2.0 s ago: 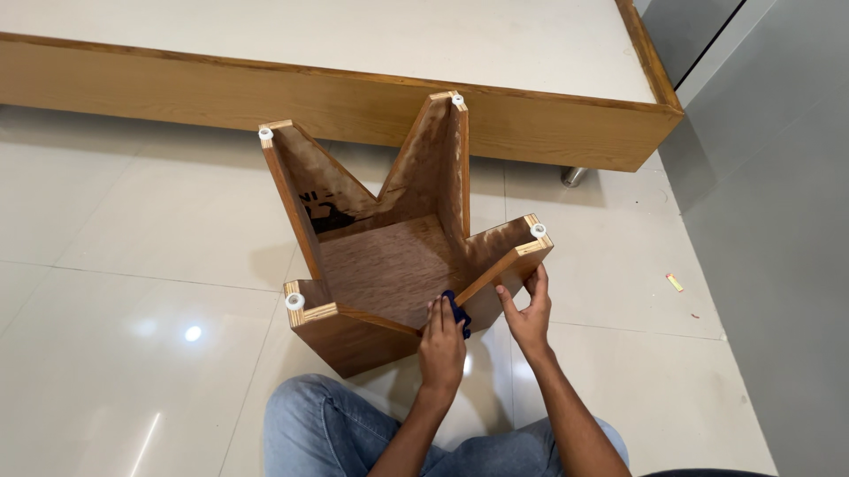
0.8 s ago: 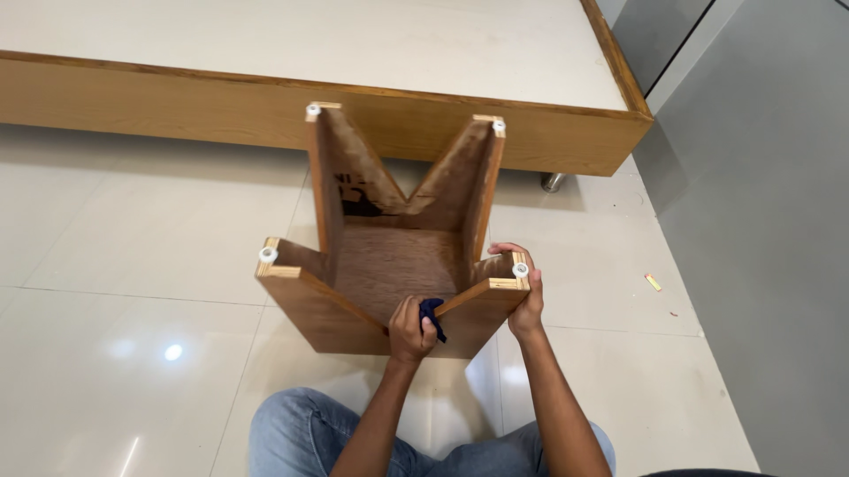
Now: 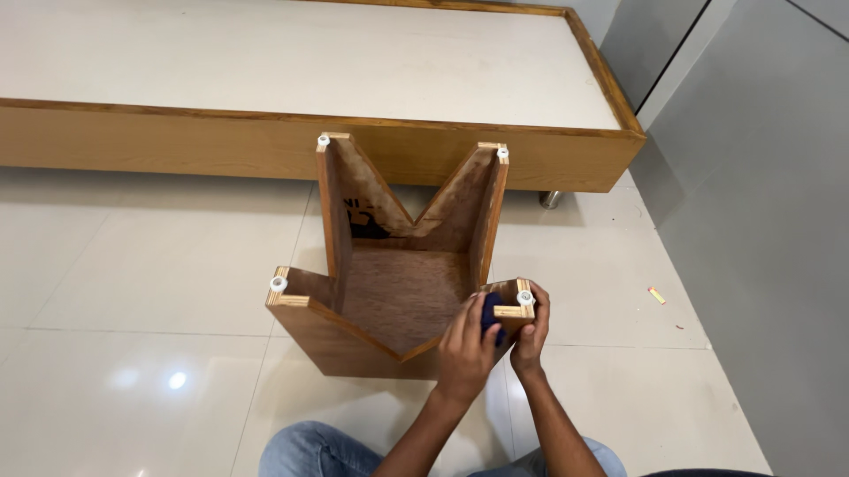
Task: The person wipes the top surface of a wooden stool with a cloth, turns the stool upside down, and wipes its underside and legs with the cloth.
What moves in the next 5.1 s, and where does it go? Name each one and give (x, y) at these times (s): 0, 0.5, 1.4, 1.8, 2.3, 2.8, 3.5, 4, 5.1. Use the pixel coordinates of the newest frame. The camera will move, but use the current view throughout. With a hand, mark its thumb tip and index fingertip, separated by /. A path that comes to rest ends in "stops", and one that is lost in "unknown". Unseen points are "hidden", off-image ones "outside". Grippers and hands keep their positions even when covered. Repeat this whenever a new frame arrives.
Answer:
dark blue cloth: (491, 315) (497, 318) (499, 317) (486, 321) (477, 322) (474, 325) (480, 320) (438, 338) (439, 339)
left hand: (494, 324)/(478, 296) (504, 323)/(488, 298) (497, 327)/(491, 296) (486, 326)/(478, 299) (480, 330)/(472, 303) (477, 330)/(467, 305) (482, 328)/(470, 303) (442, 346)/(425, 326) (439, 344)/(433, 329)
right hand: (532, 325)/(528, 282) (532, 330)/(534, 286) (530, 323)/(525, 287) (528, 317)/(542, 300) (531, 301)/(532, 297) (575, 292)/(571, 292) (521, 307)/(517, 281) stops

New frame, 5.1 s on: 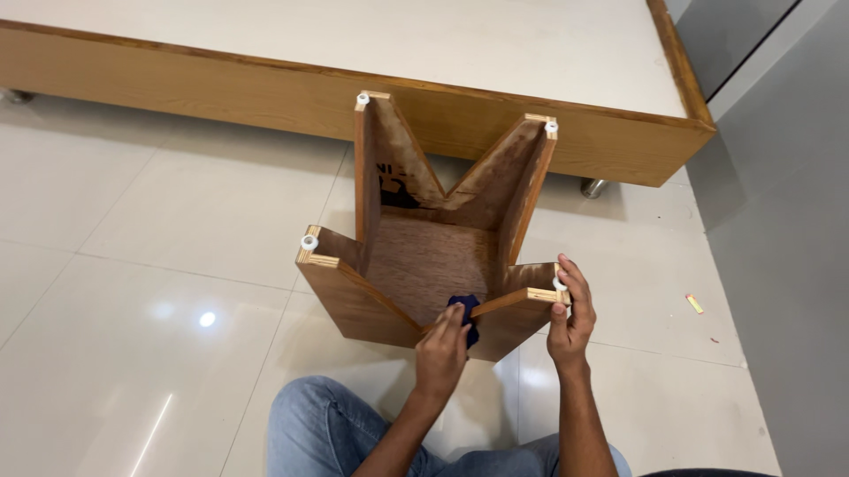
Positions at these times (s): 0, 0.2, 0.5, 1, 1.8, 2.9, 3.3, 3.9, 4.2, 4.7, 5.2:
dark blue cloth: (464, 317) (453, 322) (490, 300) (507, 298) (511, 297) (571, 304) (545, 302) (554, 295) (570, 301) (568, 286) (567, 293)
left hand: (464, 321)/(459, 305) (452, 321)/(445, 306) (492, 312)/(485, 291) (506, 313)/(498, 287) (509, 309)/(504, 285) (520, 303)/(515, 273) (524, 307)/(518, 288) (532, 310)/(518, 292) (539, 307)/(517, 294) stops
right hand: (558, 298)/(559, 270) (558, 294)/(559, 267) (557, 295)/(561, 265) (559, 295)/(562, 264) (561, 298)/(567, 266) (575, 297)/(582, 274) (549, 291)/(553, 275) (548, 283)/(551, 271) (566, 284)/(570, 274) (559, 274)/(567, 263) (557, 288)/(566, 285)

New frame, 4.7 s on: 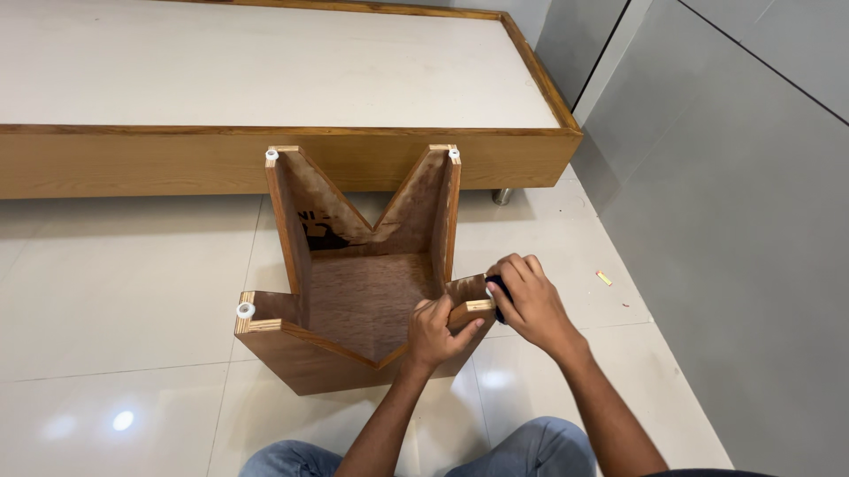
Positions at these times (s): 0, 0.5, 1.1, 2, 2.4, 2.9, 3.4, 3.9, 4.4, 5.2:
dark blue cloth: (499, 293) (500, 300) (509, 317) (505, 314) (510, 289) (499, 299) (504, 312) (508, 312) (511, 304) (501, 286)
left hand: (483, 320)/(457, 309) (481, 319)/(456, 314) (482, 319)/(457, 313) (483, 318)/(459, 311) (492, 320)/(472, 296) (494, 315)/(476, 307) stops
right hand: (489, 284)/(493, 273) (491, 297)/(497, 292) (498, 310)/(503, 306) (497, 295)/(490, 286) (501, 286)/(506, 265) (500, 295)/(493, 283) (512, 311)/(494, 299) (506, 311)/(496, 298) (498, 304)/(497, 293) (485, 280)/(483, 277)

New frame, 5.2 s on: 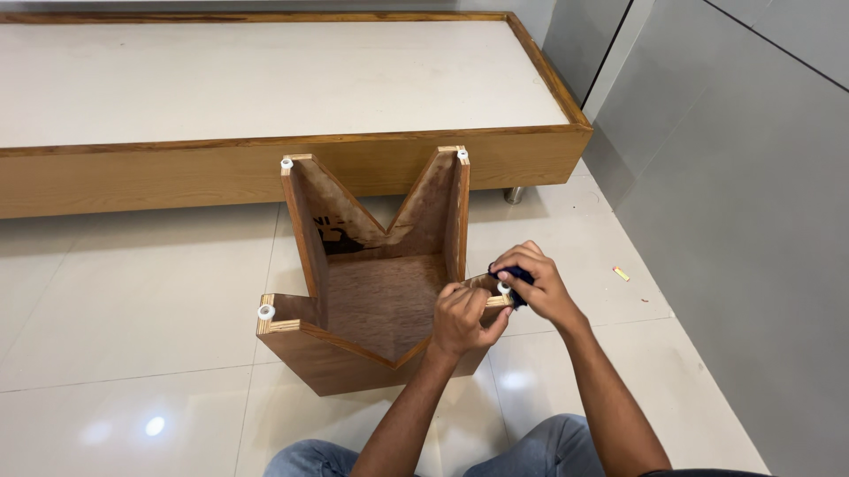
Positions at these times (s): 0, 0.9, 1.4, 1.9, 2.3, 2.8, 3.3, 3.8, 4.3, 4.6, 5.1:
dark blue cloth: (515, 282) (520, 321) (527, 284) (530, 279) (520, 283) (528, 279) (524, 293) (519, 292) (515, 287) (517, 287) (524, 283)
right hand: (498, 277)/(495, 273) (513, 317)/(507, 306) (509, 283)/(508, 276) (510, 281)/(512, 280) (509, 290)/(511, 281) (513, 264)/(514, 263) (516, 290)/(511, 280) (516, 291)/(511, 287) (516, 286)/(506, 268) (527, 278)/(521, 266) (515, 283)/(515, 275)

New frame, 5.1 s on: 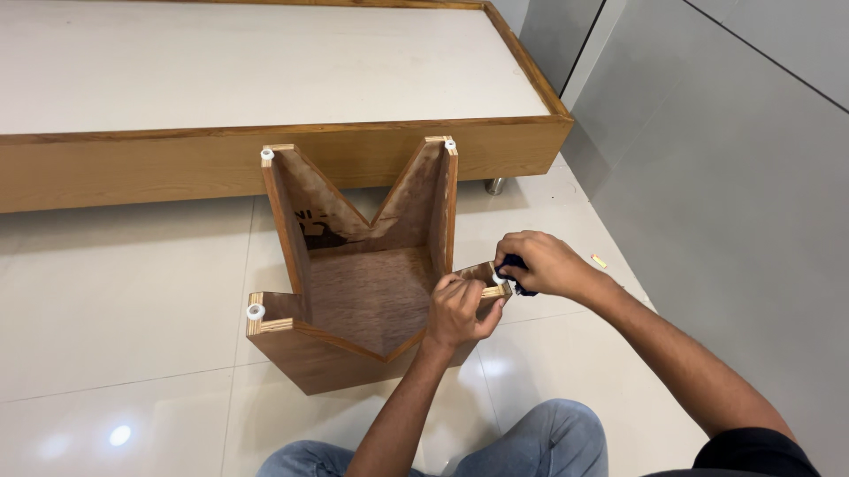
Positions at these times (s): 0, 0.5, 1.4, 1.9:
dark blue cloth: (515, 272) (512, 275) (505, 299) (489, 326)
left hand: (498, 297)/(482, 297) (497, 296)/(480, 295) (482, 309)/(473, 287) (459, 313)/(467, 287)
right hand: (506, 272)/(505, 264) (502, 272)/(501, 265) (508, 309)/(503, 292) (493, 342)/(497, 324)

